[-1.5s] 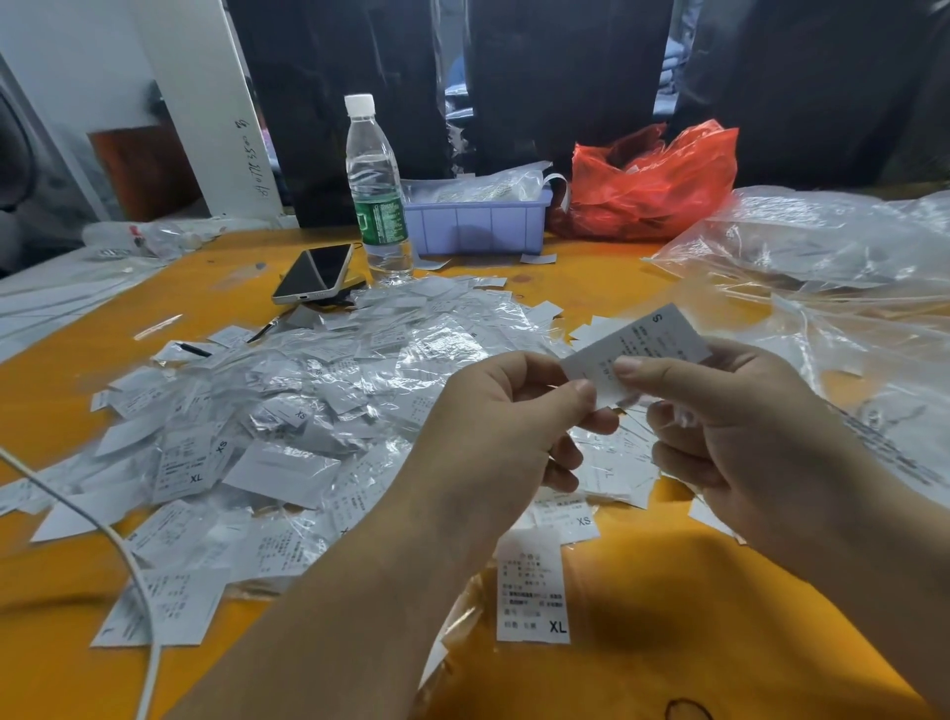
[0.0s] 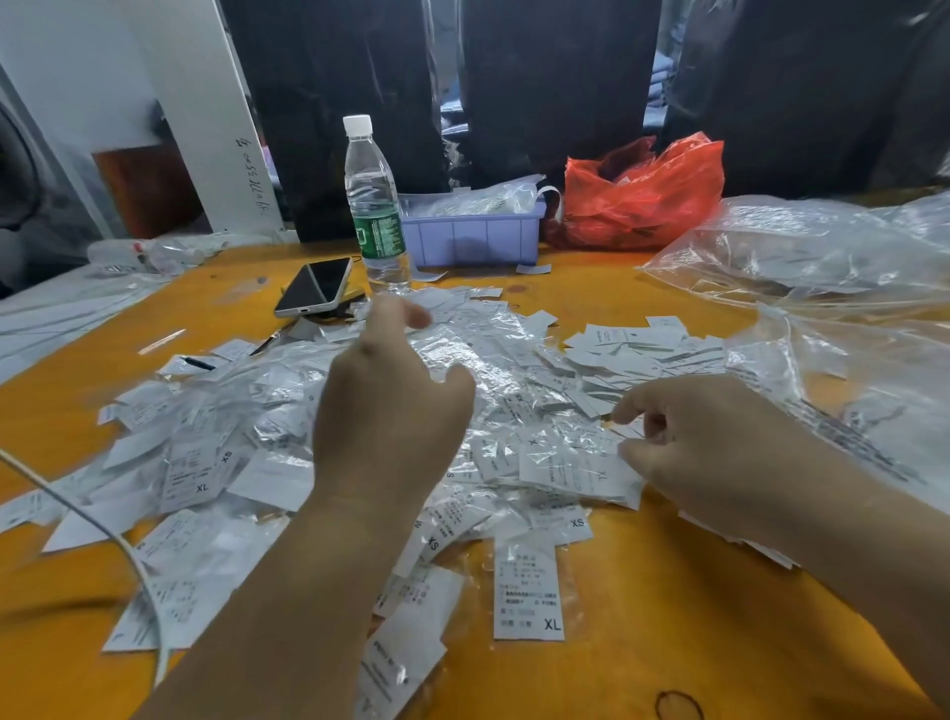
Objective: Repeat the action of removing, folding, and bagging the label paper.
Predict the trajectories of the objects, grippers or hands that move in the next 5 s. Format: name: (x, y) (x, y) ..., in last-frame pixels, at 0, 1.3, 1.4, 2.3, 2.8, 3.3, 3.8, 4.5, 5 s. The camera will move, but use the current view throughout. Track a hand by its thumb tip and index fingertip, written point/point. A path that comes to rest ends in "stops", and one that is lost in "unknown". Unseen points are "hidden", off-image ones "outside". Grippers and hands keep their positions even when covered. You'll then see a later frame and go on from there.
white M paper label: (572, 472) (586, 466) (586, 465) (593, 382) (552, 405) hidden hidden hidden (547, 409)
small clear plastic sleeve: hidden hidden hidden hidden hidden (595, 393) (594, 413) (585, 382) (628, 355)
left hand: (458, 361)/(432, 316) (568, 466)/(560, 458) (566, 464)/(558, 456) (556, 449)/(558, 425) (552, 377)/(574, 419) (552, 389)/(567, 360) (594, 406)/(598, 419) (563, 396)/(559, 418) (545, 385)/(567, 373)
right hand: (616, 433)/(602, 413) (617, 461)/(620, 455) (613, 461)/(621, 452) (606, 393)/(604, 393) (568, 439)/(552, 386) (600, 414)/(580, 352) (596, 400)/(556, 371) (600, 417)/(565, 422) (609, 409)/(591, 413)

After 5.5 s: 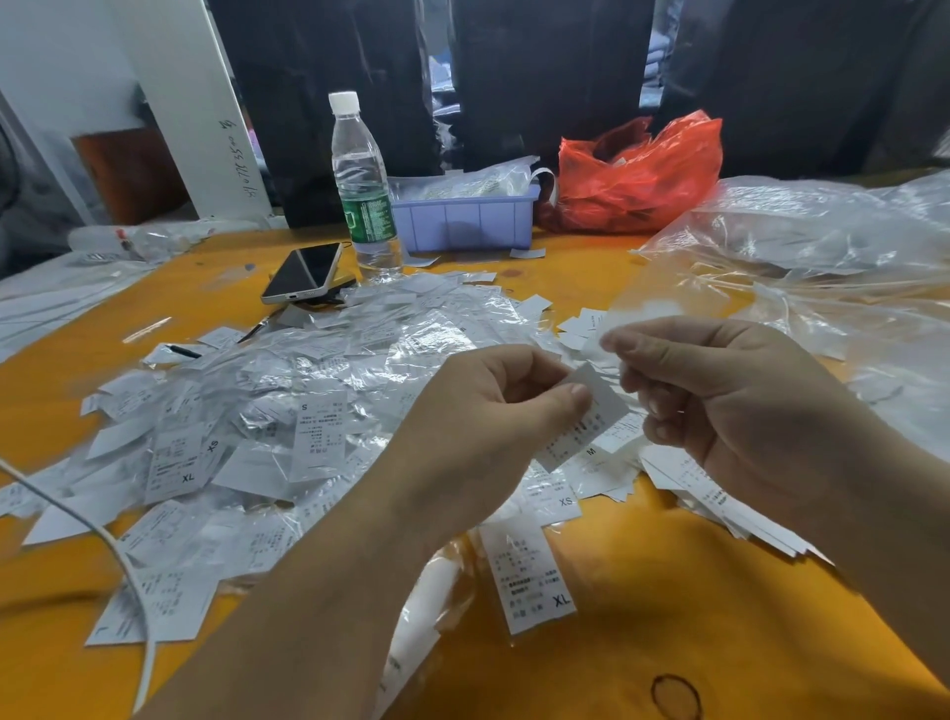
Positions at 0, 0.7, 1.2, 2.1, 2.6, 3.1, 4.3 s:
white M paper label: (579, 416) (574, 409) (553, 388) (579, 382) (590, 398) (573, 398) (578, 390)
small clear plastic sleeve: (650, 309) (638, 335) (634, 332) (652, 318) (666, 313) (653, 309) (656, 309)
left hand: (587, 392)/(592, 402) (578, 375)/(584, 406) (556, 354)/(561, 381) (568, 383)/(578, 398) (576, 400)/(581, 419) (553, 406)/(561, 422) (563, 398)/(564, 409)
right hand: (617, 354)/(597, 361) (594, 384)/(584, 400) (587, 399)/(583, 409) (611, 358)/(589, 377) (621, 334)/(627, 382) (622, 322)/(607, 380) (616, 322)/(609, 367)

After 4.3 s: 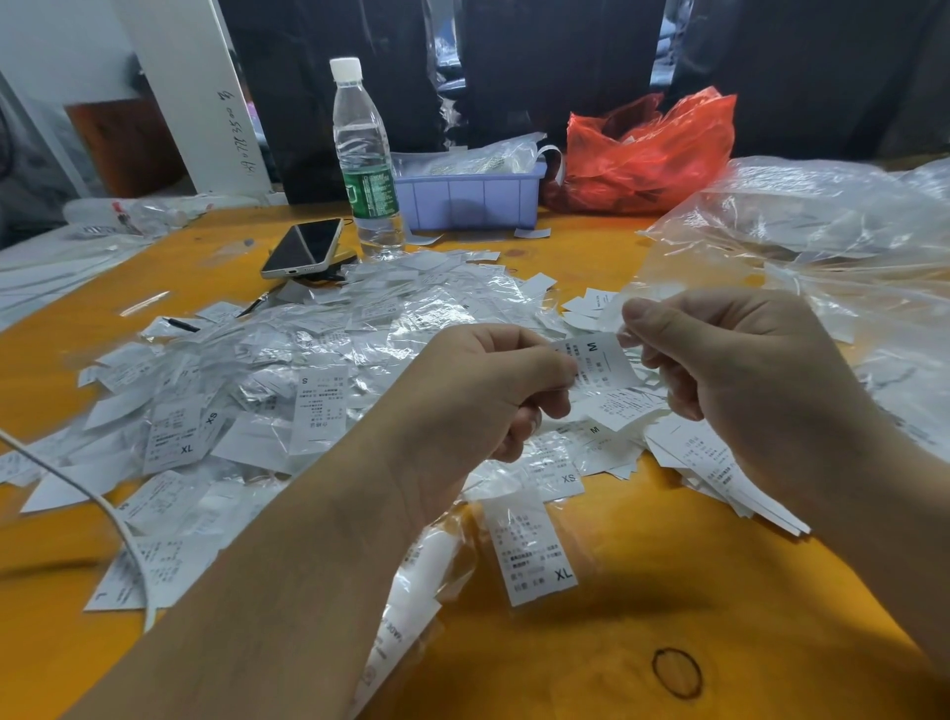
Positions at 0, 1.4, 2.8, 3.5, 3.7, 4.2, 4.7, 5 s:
white M paper label: (585, 365) (584, 363) (573, 352) (623, 332) (633, 336) hidden hidden hidden
small clear plastic sleeve: (668, 282) (651, 303) (633, 308) (641, 319) (638, 324) hidden hidden hidden
left hand: (569, 372)/(571, 384) (566, 374)/(571, 388) (563, 366)/(556, 371) (563, 360)/(572, 360) (579, 354)/(580, 347) (476, 340)/(470, 372) (505, 366)/(512, 362) (518, 378)/(529, 378)
right hand: (626, 295)/(618, 342) (606, 341)/(583, 363) (586, 366)/(586, 386) (594, 366)/(582, 370) (589, 374)/(568, 380) (619, 350)/(619, 331) (602, 421)/(607, 416) (598, 422)/(611, 427)

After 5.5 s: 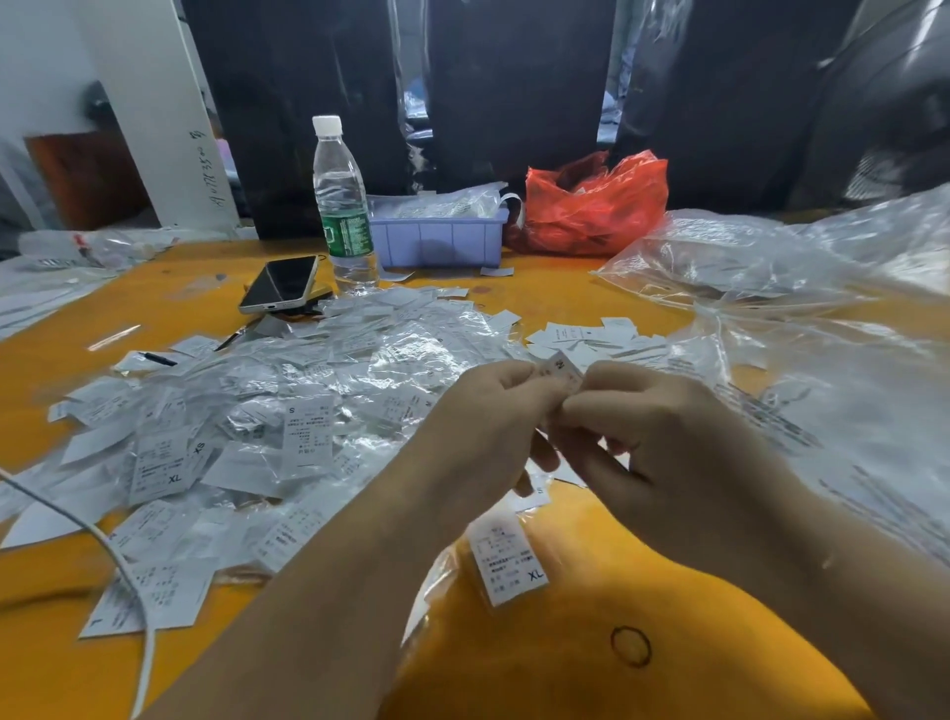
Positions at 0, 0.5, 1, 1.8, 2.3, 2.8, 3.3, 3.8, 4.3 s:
white printed paper label: (558, 371) (660, 430) (682, 443) (572, 359) hidden hidden hidden hidden hidden
small empty clear sleeve: hidden hidden hidden hidden (530, 433) (522, 448) (537, 602) stops
large clear printed plastic bag: (846, 416) outside outside (745, 372) stops
left hand: (564, 383)/(572, 422) (653, 433)/(667, 457) (690, 445)/(683, 472) (554, 370)/(573, 371) (522, 375)/(534, 382) (523, 378)/(531, 387) (504, 371)/(510, 380) (502, 374)/(506, 385) (526, 382)/(526, 387)
right hand: (559, 428)/(548, 449) (814, 453)/(748, 442) (798, 487)/(746, 460) (621, 392)/(593, 374) (531, 361)/(527, 324) (550, 375)/(521, 369) (551, 404)/(541, 357) (547, 398)/(522, 393) (544, 370)/(536, 384)

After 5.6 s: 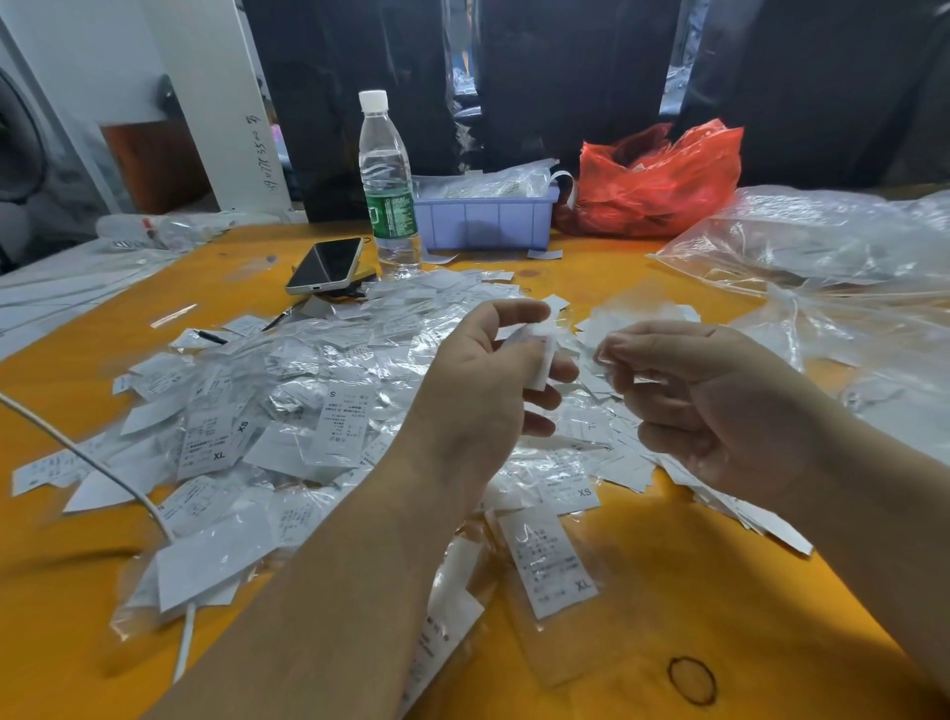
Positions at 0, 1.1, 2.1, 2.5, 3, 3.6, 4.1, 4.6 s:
white printed paper label: (537, 353) (587, 396) (583, 384) (581, 379) (561, 369) (588, 382) (576, 389) (576, 375)
small clear plastic sleeve: (623, 324) (640, 310) (625, 325) (622, 321) (628, 329) (647, 320) (641, 326) (633, 323)
left hand: (540, 341)/(559, 310) (591, 362)/(601, 404) (586, 357)/(589, 376) (589, 351)/(589, 366) (568, 332)/(579, 357) (595, 360)/(591, 379) (583, 367)/(585, 390) (579, 349)/(578, 370)
right hand: (610, 355)/(597, 373) (611, 340)/(627, 366) (598, 374)/(603, 389) (591, 371)/(587, 374) (590, 377)/(581, 383) (603, 352)/(664, 384) (607, 381)/(635, 405) (604, 381)/(627, 396)

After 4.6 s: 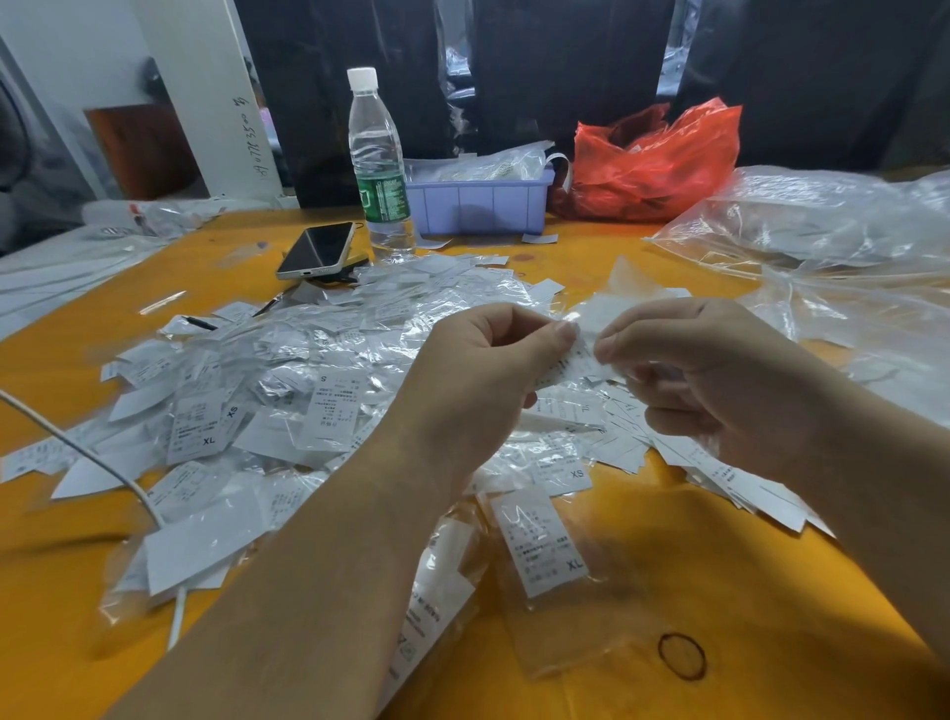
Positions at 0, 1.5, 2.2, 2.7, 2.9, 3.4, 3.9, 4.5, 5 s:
white printed paper label: (568, 356) (615, 322) (589, 320) hidden hidden hidden hidden hidden hidden
small clear plastic sleeve: (626, 303) (627, 311) (595, 315) hidden hidden hidden hidden hidden hidden
small empty clear sleeve: (576, 609) (576, 609) (576, 609) (576, 609) (576, 609) (576, 609) (580, 524) (583, 414) (617, 345)
white XL label in clear sleeve: (537, 542) (537, 542) (537, 542) (538, 541) (545, 519) (547, 489) (534, 463) hidden hidden
left hand: (572, 329)/(570, 351) (568, 345)/(573, 349) (539, 333)/(547, 345) (474, 342)/(465, 314) (492, 347)/(497, 331) (580, 439)/(553, 385) (518, 419)/(531, 399) (513, 366)/(534, 360) (597, 332)/(594, 355)
right hand: (597, 361)/(619, 377) (593, 343)/(593, 344) (556, 425)/(552, 427) (522, 531)/(526, 477) (528, 501)/(536, 475) (542, 468)/(558, 442) (554, 479)/(576, 448) (602, 397)/(606, 403) (612, 368)/(594, 326)

